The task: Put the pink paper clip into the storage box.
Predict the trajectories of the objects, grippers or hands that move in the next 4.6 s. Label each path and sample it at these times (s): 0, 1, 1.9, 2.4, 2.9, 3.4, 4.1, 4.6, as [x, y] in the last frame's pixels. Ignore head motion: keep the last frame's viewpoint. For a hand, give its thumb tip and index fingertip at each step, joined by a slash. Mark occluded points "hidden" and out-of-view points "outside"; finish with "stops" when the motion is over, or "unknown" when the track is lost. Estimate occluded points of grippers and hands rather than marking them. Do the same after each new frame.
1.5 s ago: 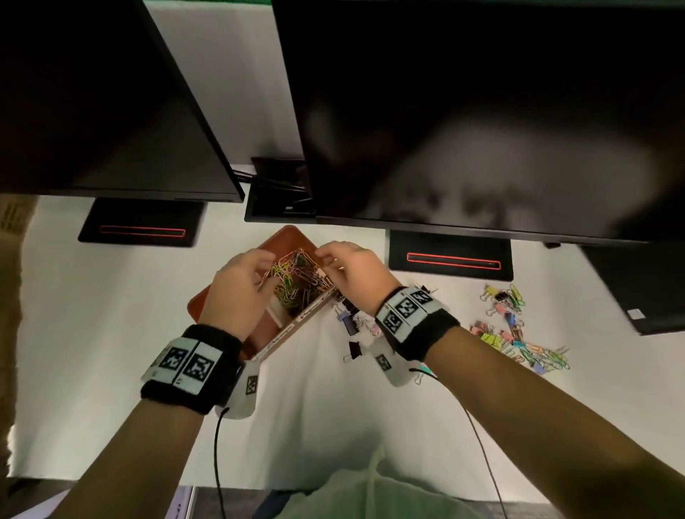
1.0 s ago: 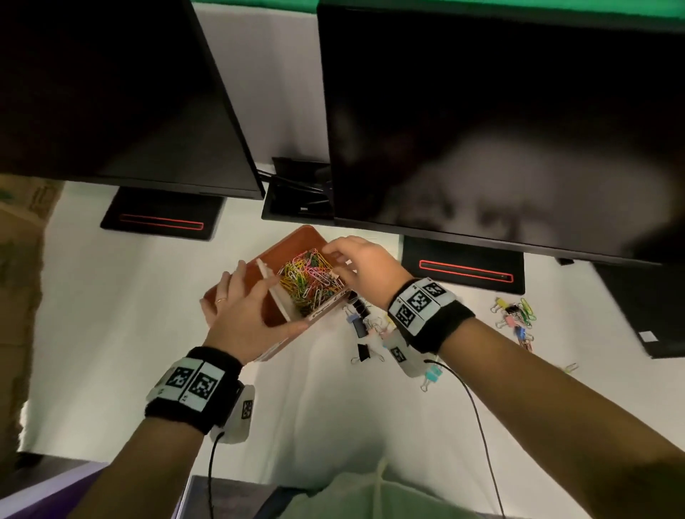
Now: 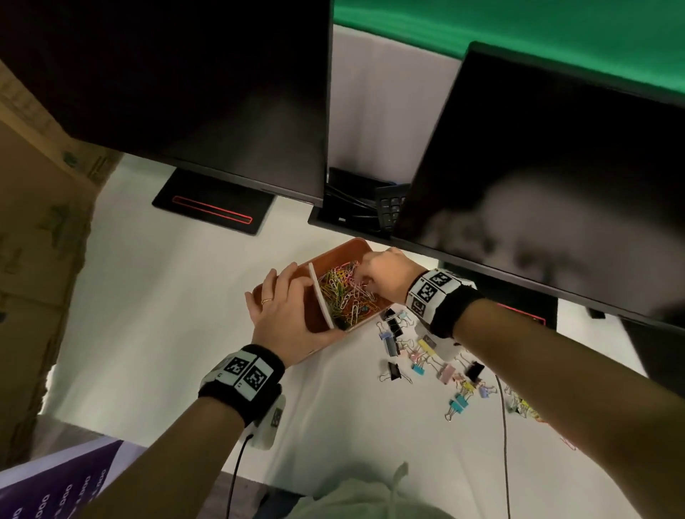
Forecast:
bunch of colored paper clips: hidden hidden [566, 364] [589, 389] [588, 432] [586, 422] [404, 283] hidden
bunch of colored paper clips: hidden hidden hidden [539, 405] [540, 401] [487, 365] [383, 293] hidden
left hand: [347, 331]/[314, 283] [536, 370]/[538, 348] [542, 362]/[543, 344] [541, 415]/[544, 384] [535, 409]/[536, 401] [518, 409]/[532, 407] [381, 305]/[380, 307] [388, 309]/[393, 297]
right hand: [366, 283]/[353, 280] [574, 382]/[566, 362] [565, 370]/[561, 363] [591, 390]/[584, 389] [590, 439]/[584, 431] [588, 424]/[578, 418] [404, 288]/[398, 277] [447, 309]/[441, 297]

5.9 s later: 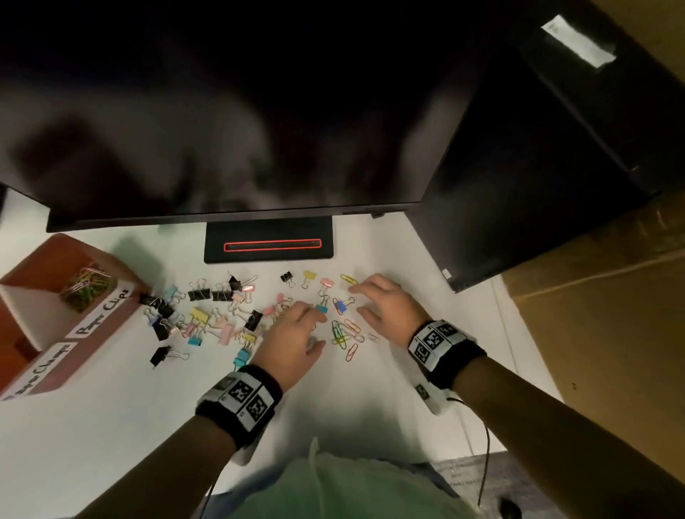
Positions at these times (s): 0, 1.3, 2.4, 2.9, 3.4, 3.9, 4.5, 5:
bunch of colored paper clips: [346, 335] [344, 350] [334, 348] [312, 348] [300, 361] [268, 353] [261, 359] [296, 370]
left hand: [320, 341]/[325, 318] [332, 356]/[335, 342] [323, 350]/[329, 347] [306, 354]/[308, 350] [292, 369]/[296, 361] [262, 361]/[267, 325] [253, 364]/[266, 343] [287, 371]/[298, 360]
right hand: [360, 310]/[350, 290] [344, 298]/[340, 280] [348, 290]/[344, 288] [342, 287]/[339, 283] [371, 337]/[366, 339] [366, 349]/[361, 347] [355, 358]/[351, 357] [357, 353]/[355, 351]

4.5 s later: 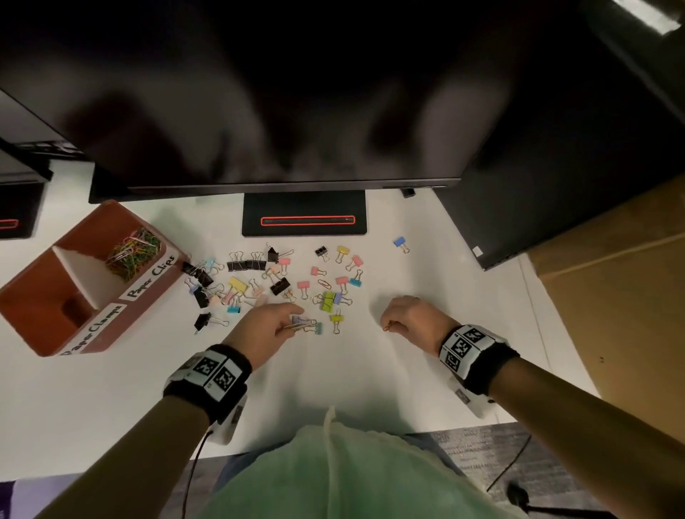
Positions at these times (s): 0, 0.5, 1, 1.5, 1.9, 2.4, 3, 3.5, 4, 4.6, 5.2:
bunch of colored paper clips: [302, 324] [334, 337] [290, 330] [256, 322] [290, 332] [296, 332] [327, 351] [318, 352] [311, 352] [306, 354] [90, 271]
left hand: [294, 329]/[305, 310] [325, 338]/[335, 328] [280, 337]/[285, 332] [253, 331]/[254, 321] [285, 341]/[289, 315] [294, 341]/[301, 327] [321, 346]/[321, 346] [314, 348]/[313, 346] [303, 350]/[302, 352] [296, 351]/[298, 352] [102, 279]/[98, 274]
right hand: [389, 328]/[384, 328] [390, 324]/[388, 323] [358, 325]/[349, 322] [343, 324]/[332, 319] [355, 329]/[349, 326] [363, 327]/[359, 325] [358, 320]/[354, 319] [323, 273]/[321, 269] [346, 292]/[342, 282] [340, 293]/[338, 297] [222, 255]/[222, 255]

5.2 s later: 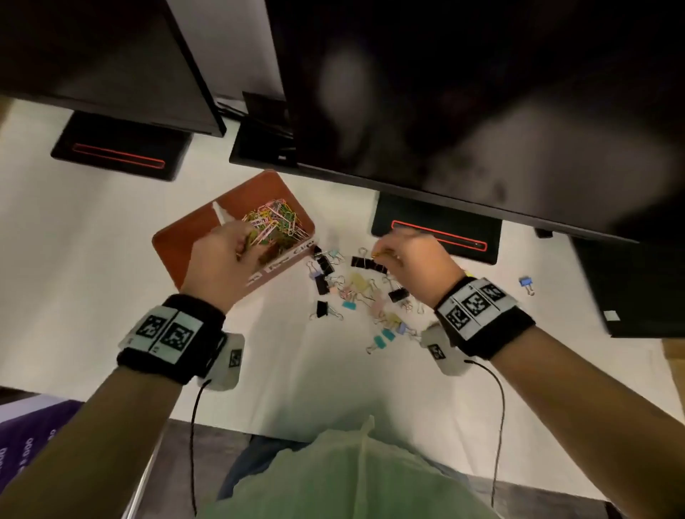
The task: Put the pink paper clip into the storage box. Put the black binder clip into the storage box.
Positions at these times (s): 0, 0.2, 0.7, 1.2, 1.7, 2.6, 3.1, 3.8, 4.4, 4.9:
black binder clip: [322, 308] [322, 308] [322, 308] [314, 310] [298, 307] [190, 251] [190, 251] [190, 251] hidden hidden
black binder clip: hidden hidden hidden [328, 281] [331, 283] [226, 282] [226, 282] hidden hidden hidden
bunch of black binder clips: hidden hidden hidden hidden hidden [379, 271] [356, 279] [299, 270] hidden hidden
left hand: [263, 248]/[259, 242] [259, 240]/[251, 211] [321, 332]/[330, 296] [312, 318]/[319, 306] [299, 314]/[305, 304] [308, 325]/[317, 288] [295, 311]/[304, 305] [250, 285]/[248, 282] [252, 278]/[259, 255] [339, 321]/[345, 270]
right hand: [378, 254]/[373, 253] [283, 216]/[281, 203] [331, 279]/[316, 256] [325, 290]/[317, 276] [330, 287]/[326, 277] [371, 279]/[375, 243] [351, 292]/[351, 273] [308, 272]/[309, 264] [310, 284]/[314, 246] [351, 316]/[341, 284]

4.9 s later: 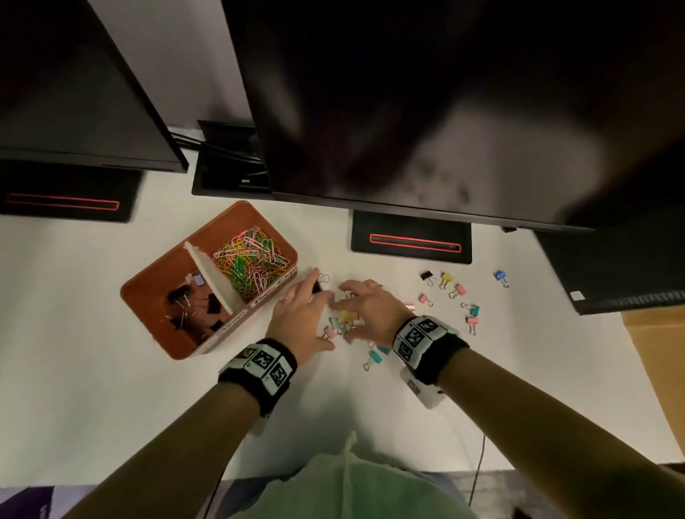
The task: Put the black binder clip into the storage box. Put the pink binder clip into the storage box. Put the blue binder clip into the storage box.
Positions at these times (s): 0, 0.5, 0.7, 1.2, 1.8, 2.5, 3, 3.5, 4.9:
black binder clip: [317, 287] [314, 317] [313, 322] hidden hidden hidden hidden hidden hidden
bunch of yellow and black binder clips: [347, 317] [346, 316] [347, 318] [244, 298] [200, 316] [200, 316] [200, 316] hidden hidden
pink binder clip: hidden hidden hidden hidden hidden [348, 331] [339, 326] [177, 318] [216, 313]
black binder clip: hidden hidden hidden hidden hidden hidden [386, 315] [207, 302] hidden
left hand: [336, 345]/[333, 292] [321, 325]/[317, 320] [320, 331]/[319, 325] [178, 299]/[181, 288] [293, 336]/[299, 309] [347, 346]/[346, 314] [342, 341]/[338, 311] [180, 334]/[172, 289] [350, 329]/[354, 323]
right hand: [347, 338]/[331, 307] [347, 328]/[335, 311] [346, 329]/[338, 316] [227, 318]/[214, 305] [353, 322]/[351, 282] [373, 334]/[369, 323] [373, 323]/[366, 318] [189, 322]/[177, 309] [381, 338]/[376, 325]

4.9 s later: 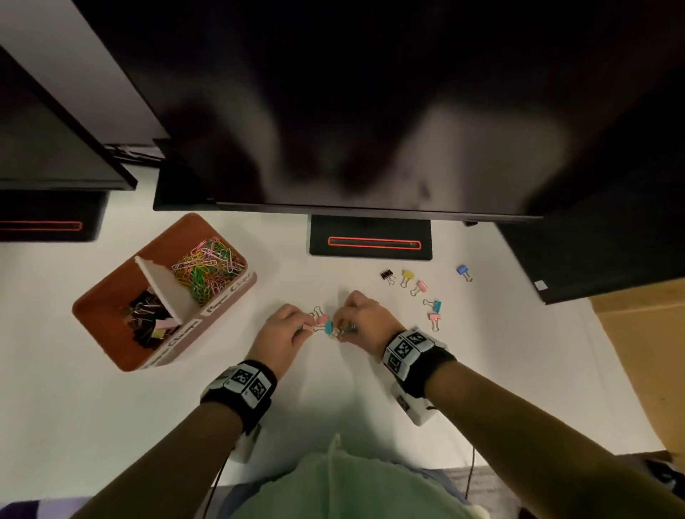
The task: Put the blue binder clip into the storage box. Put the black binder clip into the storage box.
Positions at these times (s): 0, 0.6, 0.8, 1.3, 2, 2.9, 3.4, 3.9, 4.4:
blue binder clip: [349, 329] [344, 323] [273, 312] [223, 312] [147, 312] [147, 312] hidden hidden hidden
bunch of small binder clips: [307, 327] [272, 315] [161, 315] hidden hidden hidden hidden hidden hidden
small black binder clip: [386, 275] [386, 275] [386, 275] [386, 275] [386, 275] [348, 295] [263, 317] hidden hidden
blue binder clip: hidden hidden hidden hidden [333, 330] [308, 328] [184, 317] hidden hidden
left hand: [309, 333]/[313, 326] [279, 319]/[283, 311] [176, 316]/[176, 305] [135, 306]/[146, 283] [329, 334]/[345, 320] [313, 335]/[315, 330] [184, 326]/[182, 318] [92, 285]/[118, 272] [334, 343]/[351, 312]
right hand: [339, 340]/[336, 327] [333, 332]/[329, 333] [256, 324]/[252, 325] [202, 318]/[198, 290] [359, 308]/[369, 274] [347, 322]/[347, 311] [264, 342]/[267, 335] [157, 322]/[158, 308] [430, 329]/[413, 301]

